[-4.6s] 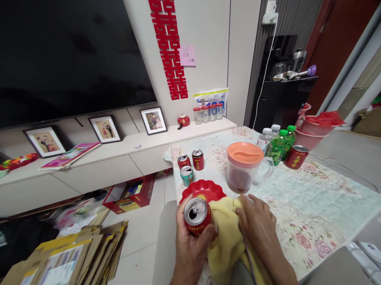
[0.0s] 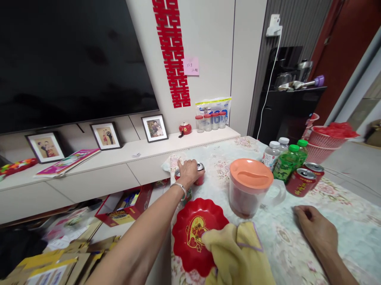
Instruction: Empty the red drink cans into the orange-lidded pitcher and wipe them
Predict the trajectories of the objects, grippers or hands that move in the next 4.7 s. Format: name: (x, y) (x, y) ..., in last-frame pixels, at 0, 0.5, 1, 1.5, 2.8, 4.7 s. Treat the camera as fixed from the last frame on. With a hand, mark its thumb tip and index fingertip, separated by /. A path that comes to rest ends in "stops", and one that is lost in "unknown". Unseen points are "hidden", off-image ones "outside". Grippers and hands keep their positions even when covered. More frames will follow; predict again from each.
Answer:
red drink can with dark rim: (199, 174) (197, 192) (191, 224) (195, 221) (205, 215) (209, 211)
yellow cloth: (239, 255) (239, 255) outside outside outside outside
left hand: (203, 170)/(196, 168) (198, 189)/(195, 174) (193, 229)/(189, 201) (199, 227)/(193, 205) (208, 221)/(201, 203) (210, 218)/(200, 196)
right hand: (296, 207)/(298, 212) (305, 212)/(305, 212) (228, 249)/(220, 232) (290, 260)/(276, 248) (279, 219)/(277, 214) unknown

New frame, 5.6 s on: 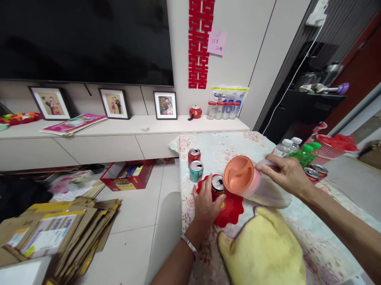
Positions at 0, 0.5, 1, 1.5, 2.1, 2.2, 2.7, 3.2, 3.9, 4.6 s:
right hand: (256, 166)/(272, 174) (253, 165)/(270, 172) (252, 164)/(270, 170) (250, 164)/(269, 169) (249, 164)/(269, 167) (249, 164)/(268, 167) (248, 163)/(267, 166) (248, 163)/(265, 166) stops

